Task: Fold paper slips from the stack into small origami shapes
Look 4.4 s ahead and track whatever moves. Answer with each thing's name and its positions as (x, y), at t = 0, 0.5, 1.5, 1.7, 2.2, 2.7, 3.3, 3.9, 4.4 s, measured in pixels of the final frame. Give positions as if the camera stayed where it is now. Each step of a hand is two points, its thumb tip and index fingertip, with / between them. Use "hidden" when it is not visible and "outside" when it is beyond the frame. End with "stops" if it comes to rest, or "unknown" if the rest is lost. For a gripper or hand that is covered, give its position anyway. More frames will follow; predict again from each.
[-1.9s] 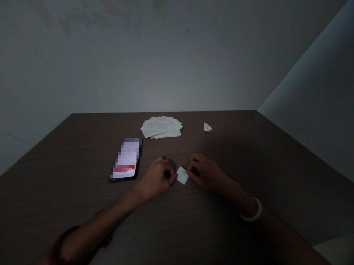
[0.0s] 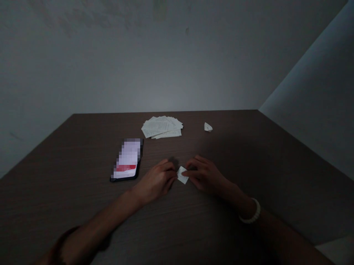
right hand: (190, 175)/(182, 176) (190, 175)/(182, 176) (193, 175)/(187, 174) (192, 174)/(187, 172) (186, 171)/(187, 171) (186, 170)/(185, 169) (188, 173)/(186, 172) stops

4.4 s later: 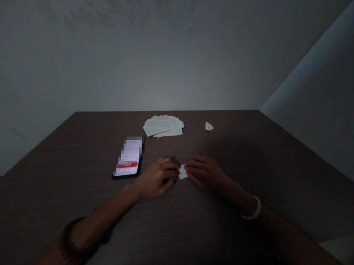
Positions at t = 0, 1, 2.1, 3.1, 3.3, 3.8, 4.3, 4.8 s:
left hand: (176, 178)/(181, 180) (176, 178)/(183, 177) (174, 178)/(183, 179) (176, 183)/(183, 179) (177, 183)/(184, 178) (176, 183)/(183, 179) (180, 177)/(182, 171) (178, 173)/(182, 166)
right hand: (189, 173)/(186, 172) (188, 175)/(184, 173) (183, 177)/(185, 171) (188, 171)/(186, 173) (189, 168)/(189, 170) (190, 165)/(191, 167) (186, 173)/(186, 173) (183, 172)/(184, 172)

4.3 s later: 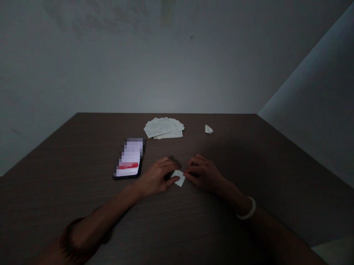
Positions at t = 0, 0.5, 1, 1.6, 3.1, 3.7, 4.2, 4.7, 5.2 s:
small folded white paper slip: (179, 177) (177, 176) (180, 169) (180, 170) (179, 174) (179, 176) (179, 177) stops
left hand: (180, 179)/(182, 173) (178, 176)/(182, 168) (174, 172)/(179, 170) (176, 177)/(179, 173) (175, 172)/(174, 174) (173, 175)/(175, 177) (175, 181)/(176, 179) (176, 180)/(177, 185) (177, 182)/(177, 186)

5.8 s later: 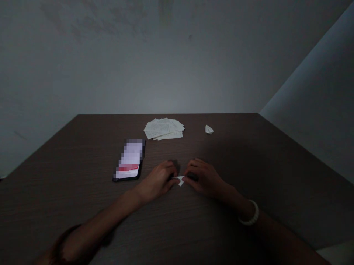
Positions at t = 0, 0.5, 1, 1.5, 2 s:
left hand: (178, 181)/(176, 179) (180, 175)/(180, 177) (180, 173)/(181, 178) (180, 174)/(179, 184) (178, 172)/(177, 176)

